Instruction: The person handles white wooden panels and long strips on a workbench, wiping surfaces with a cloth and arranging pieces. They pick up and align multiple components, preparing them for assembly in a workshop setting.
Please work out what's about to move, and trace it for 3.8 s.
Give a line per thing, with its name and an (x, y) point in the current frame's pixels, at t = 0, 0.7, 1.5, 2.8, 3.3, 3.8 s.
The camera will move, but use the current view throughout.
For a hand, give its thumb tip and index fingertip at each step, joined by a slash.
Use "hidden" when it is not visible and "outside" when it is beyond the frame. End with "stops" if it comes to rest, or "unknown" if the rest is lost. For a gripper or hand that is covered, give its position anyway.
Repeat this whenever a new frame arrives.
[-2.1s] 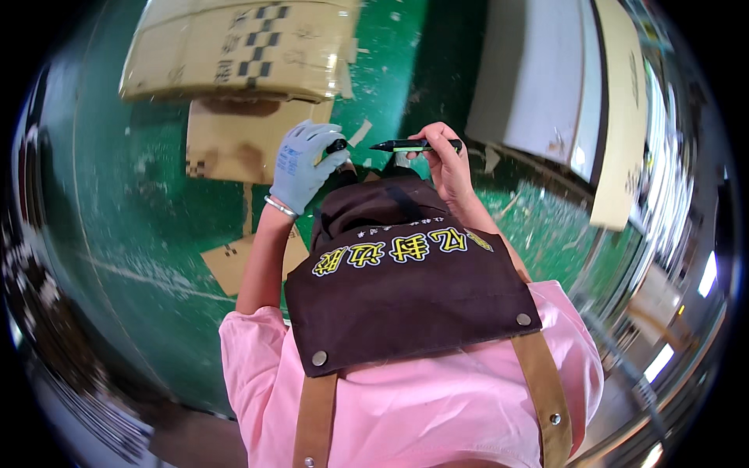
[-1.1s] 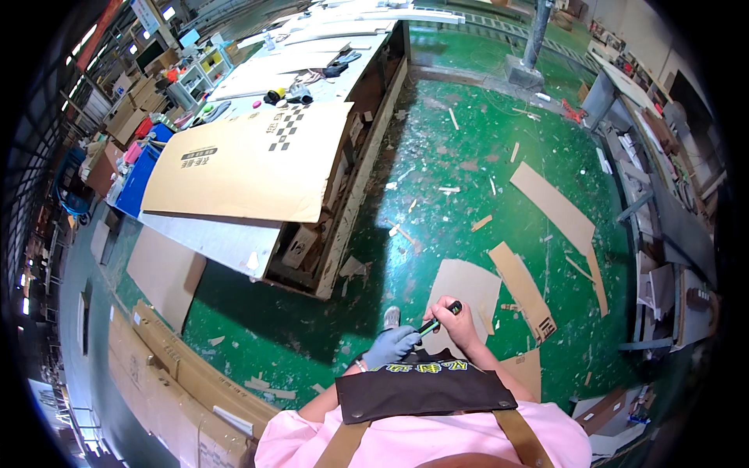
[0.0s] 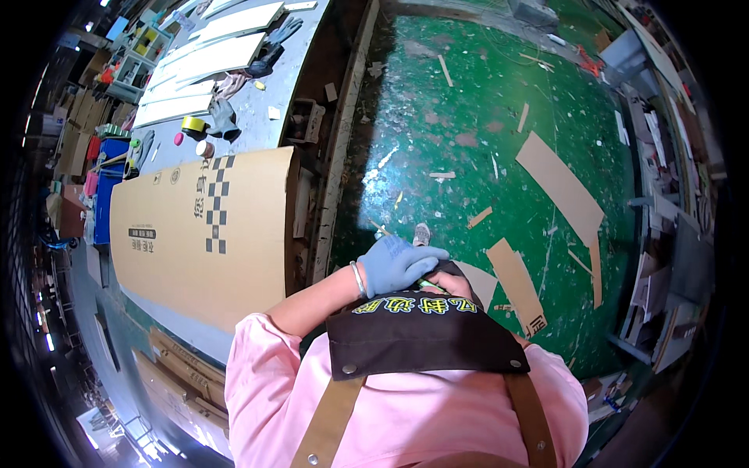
black marker pen: (435, 278) (421, 130) hidden hidden hidden hidden
yellow-handled scraper knife: (260, 85) (260, 85) (260, 85) (280, 70) (316, 2) (309, 1)
small narrow white panel: hidden (227, 54) (227, 54) (227, 54) (221, 51) (227, 36)
left hand: (430, 262)/(441, 252) (338, 110)/(320, 102) (280, 117)/(268, 116) (282, 120)/(265, 122) (248, 77)/(232, 96) (241, 62)/(232, 77)
right hand: (420, 288)/(418, 282) (422, 130)/(424, 137) (304, 52)/(302, 56) (282, 66)/(283, 65) (312, 6)/(312, 7) (307, 4)/(305, 3)

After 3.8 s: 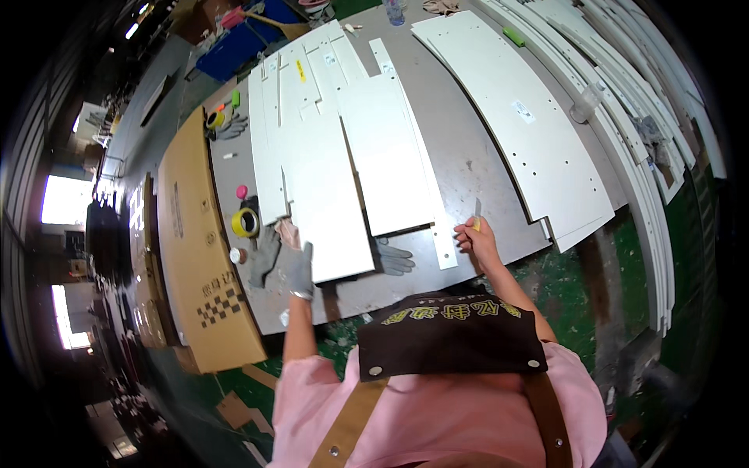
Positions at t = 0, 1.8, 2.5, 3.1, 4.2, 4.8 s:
yellow-handled scraper knife: (477, 220) (447, 215) (459, 222) hidden (604, 181) hidden
small narrow white panel: (322, 199) (316, 197) (284, 201) (318, 162) stops
left hand: (308, 244)/(297, 235) (333, 229)/(309, 219) (284, 227)/(286, 227) (310, 184)/(303, 186) (501, 200)/(501, 201) (509, 196)/(499, 191)
right hand: (465, 228)/(466, 224) (442, 218)/(446, 227) (449, 226)/(455, 233) (426, 211)/(439, 205) (600, 183)/(598, 180) (580, 197)/(577, 202)

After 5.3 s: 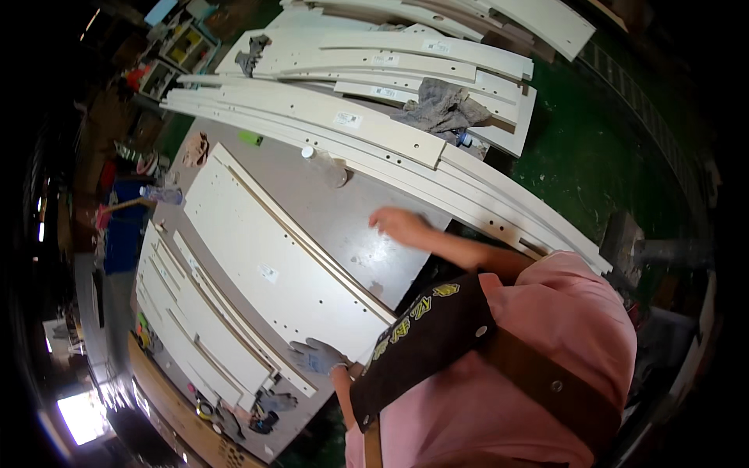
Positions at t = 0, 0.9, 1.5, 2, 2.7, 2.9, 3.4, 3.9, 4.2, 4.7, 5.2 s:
yellow-handled scraper knife: hidden hidden hidden (400, 226) (347, 289) (337, 292) (342, 280) (348, 271) (355, 263) (361, 261) (364, 259)
small narrow white panel: (205, 365) (205, 365) (205, 365) (205, 365) (205, 365) (205, 365) (206, 366) (192, 363) (182, 371) (171, 359) (175, 355)
left hand: (309, 336)/(292, 342) (365, 289)/(337, 291) (355, 300)/(328, 307) (328, 350)/(316, 359) (303, 387)/(291, 388) (281, 399)/(266, 402) (242, 370)/(225, 374) (220, 370)/(201, 373) (190, 378)/(181, 380) (195, 368)/(180, 369) (223, 376)/(206, 365)
right hand: (384, 224)/(375, 223) (421, 147)/(433, 134) (446, 135)/(448, 134) (396, 237)/(392, 235) (346, 297)/(344, 296) (335, 295)/(332, 293) (344, 280)/(337, 277) (352, 273)/(345, 269) (361, 269)/(354, 262) (365, 270)/(360, 260) (366, 267)/(364, 258)

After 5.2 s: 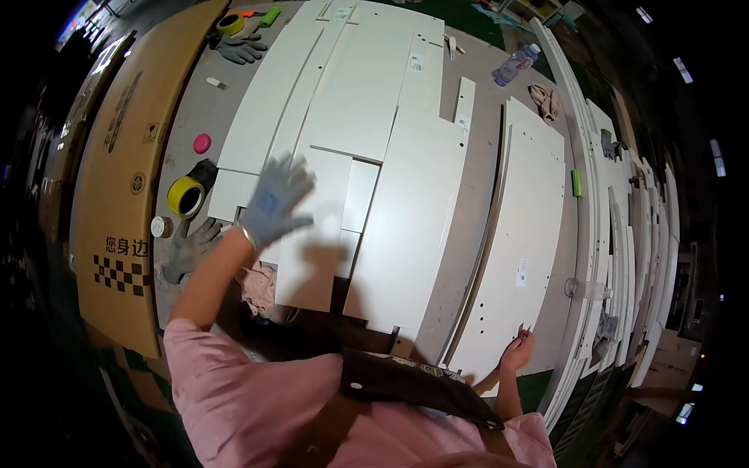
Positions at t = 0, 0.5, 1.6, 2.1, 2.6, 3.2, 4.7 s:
medium white rectangular panel: (410, 220) (410, 220) (410, 220) (410, 220) (404, 214) (399, 176) (406, 168)
medium white rectangular panel: (355, 88) (355, 88) (373, 71) (362, 112) (340, 138) stops
white strip with holes and label: hidden hidden hidden hidden (446, 238) (446, 238) (421, 224)
left hand: (307, 221)/(310, 182) (298, 298)/(317, 274) (372, 123)/(335, 91) (350, 164)/(312, 128) (380, 317)/(398, 277) (376, 257)/(389, 222) (402, 337)/(412, 333)

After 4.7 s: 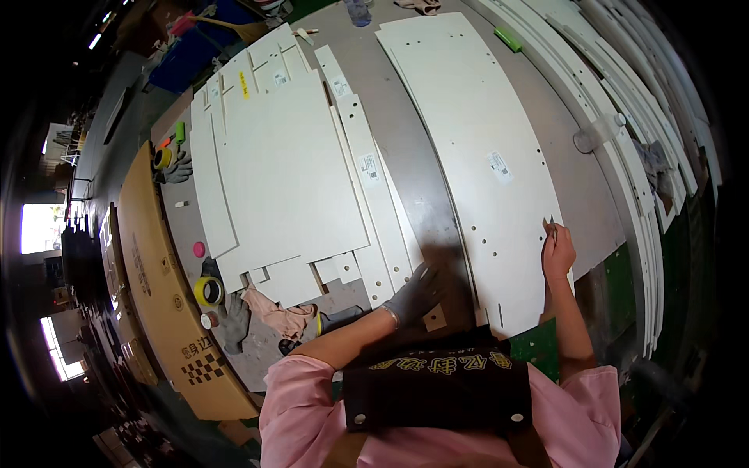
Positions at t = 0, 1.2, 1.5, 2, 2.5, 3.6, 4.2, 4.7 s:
yellow-handled scraper knife: (552, 229) (555, 223) (553, 220) (550, 227) (544, 224) (544, 246) (488, 243) (499, 292)
medium white rectangular panel: (316, 170) (316, 170) (316, 170) (296, 175) (317, 167) (317, 167) hidden hidden
large notched white panel with holes and label: (489, 170) (489, 170) (489, 170) (489, 170) (499, 186) (486, 212) (389, 263) (388, 281)
white strip with holes and label: (374, 193) (371, 177) stops
left hand: (430, 300)/(440, 290) (412, 270)/(412, 246) (377, 179)/(372, 160) (328, 143)/(324, 127) (468, 287)/(459, 266) (458, 304)/(455, 305) (392, 336)/(407, 341) (406, 369)/(418, 364)
right hand: (553, 233)/(554, 222) (555, 230)/(554, 220) (553, 227)/(553, 218) (552, 234)/(552, 225) (546, 230)/(545, 220) (542, 248)/(531, 255) (488, 245)/(481, 258) (498, 296)/(491, 298)

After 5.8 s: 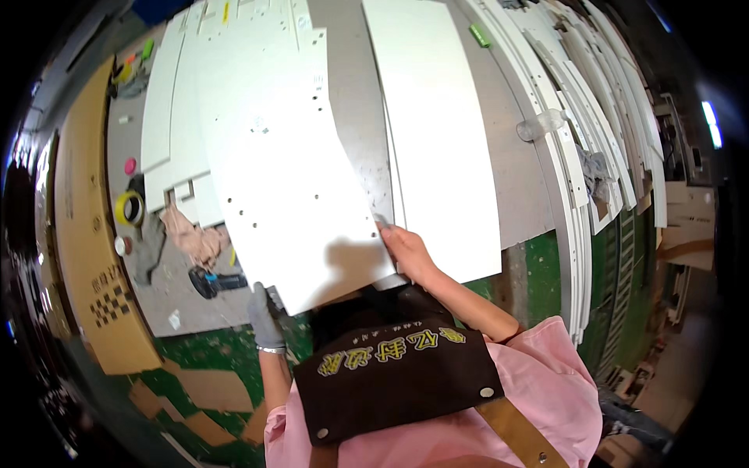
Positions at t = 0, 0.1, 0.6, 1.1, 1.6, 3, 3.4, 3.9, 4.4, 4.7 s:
yellow-handled scraper knife: (383, 226) (371, 227) (490, 229) (448, 217) (431, 213) (489, 243) (490, 246) (490, 243) (496, 229) (511, 197)
large notched white panel with holes and label: (279, 152) (269, 139) (247, 107) (247, 107) (247, 107) hidden hidden hidden hidden hidden
large plain white panel: (439, 140) (439, 140) (438, 138) (403, 147) (357, 163) (243, 143) stops
large plain white panel: hidden hidden hidden (479, 142) (479, 142) (440, 156) (436, 167) (430, 196) (436, 163) (430, 157)
left hand: (259, 287)/(273, 285) (257, 274)/(254, 263) (394, 254)/(391, 252) (364, 256)/(361, 267) (346, 297)/(339, 297) (413, 254)/(403, 224) (435, 193)/(425, 162) (397, 301)/(395, 284) (424, 269)/(417, 240) (411, 286)/(400, 260)
right hand: (383, 232)/(376, 240) (377, 231)/(368, 234) (490, 233)/(491, 225) (451, 227)/(442, 229) (429, 219)/(418, 221) (492, 242)/(482, 240) (493, 247)/(482, 245) (494, 244)/(482, 243) (498, 233)/(490, 233) (526, 166)/(535, 159)

